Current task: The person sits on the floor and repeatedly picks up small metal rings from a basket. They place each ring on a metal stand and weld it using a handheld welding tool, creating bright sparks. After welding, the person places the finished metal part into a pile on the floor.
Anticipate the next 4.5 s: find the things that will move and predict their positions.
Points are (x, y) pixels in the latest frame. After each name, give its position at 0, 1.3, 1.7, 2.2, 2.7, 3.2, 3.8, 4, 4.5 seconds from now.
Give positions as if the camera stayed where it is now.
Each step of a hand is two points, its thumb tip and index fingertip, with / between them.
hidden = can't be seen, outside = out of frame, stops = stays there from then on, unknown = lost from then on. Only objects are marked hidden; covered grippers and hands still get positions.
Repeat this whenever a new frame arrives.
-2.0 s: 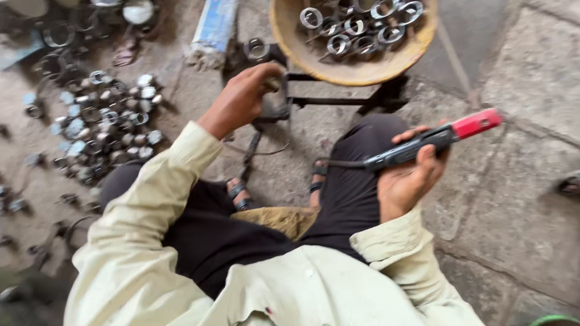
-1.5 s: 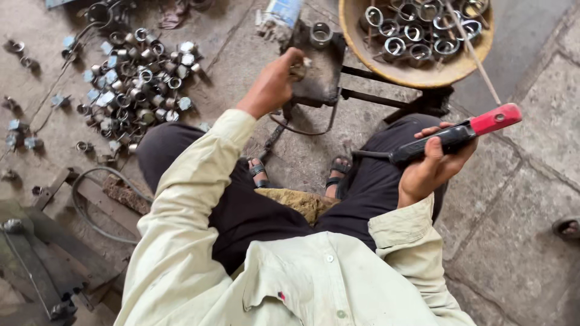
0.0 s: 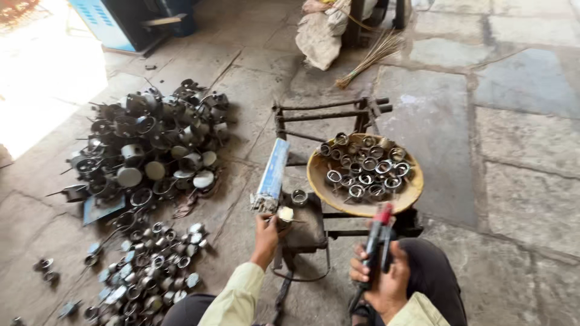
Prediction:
red and black welding electrode holder: (379, 240) (345, 231) (335, 230) (329, 230) (325, 229) (323, 229) (328, 226) (328, 225) (323, 227)
small capped metal ring with pins: (285, 216) (279, 207) (276, 203) stops
left hand: (276, 216)/(273, 214) (252, 207)/(254, 201) (259, 208)/(261, 205) (262, 208)/(263, 205) stops
right hand: (397, 242)/(363, 238) (326, 246)/(346, 229) (317, 245)/(338, 228) (314, 246)/(332, 228) (311, 248)/(328, 226) (310, 248)/(326, 225) (314, 243)/(329, 223) (313, 243)/(331, 220) (309, 247)/(326, 221)

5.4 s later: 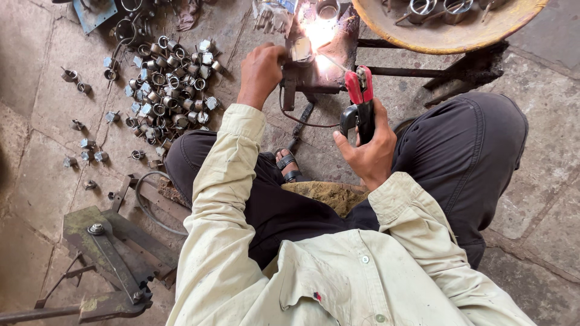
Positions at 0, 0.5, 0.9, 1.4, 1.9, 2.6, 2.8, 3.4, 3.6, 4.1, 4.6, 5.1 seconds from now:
right hand: (338, 132)/(368, 97) (337, 131)/(369, 94) (335, 131)/(366, 95) (336, 130)/(366, 95) (336, 130)/(369, 95) (334, 128)/(367, 96) (335, 129)/(367, 96) (335, 128)/(365, 97) (340, 127)/(375, 104) (335, 135)/(363, 114) stops

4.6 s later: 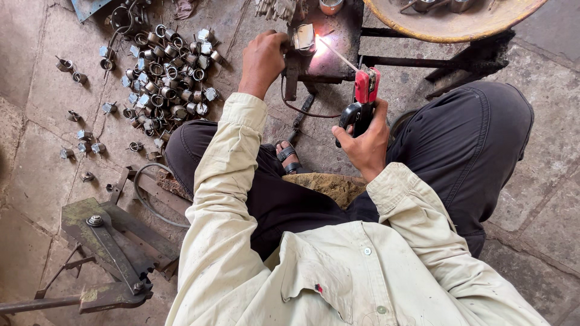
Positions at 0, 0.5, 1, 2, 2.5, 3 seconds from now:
red and black welding electrode holder: (362, 105) (362, 104) (376, 101) (399, 93) (458, 99) (494, 95)
small capped metal ring with pins: (304, 37) (304, 37) (302, 39) (284, 44) (142, 90) hidden
left hand: (280, 48)/(286, 42) (282, 47)/(289, 46) (279, 51)/(286, 43) (252, 47)/(257, 44) (254, 43)/(253, 23) outside
right hand: (337, 125)/(364, 105) (335, 125)/(363, 106) (344, 119)/(376, 100) (361, 112)/(398, 92) (408, 103)/(458, 95) (443, 96)/(494, 86)

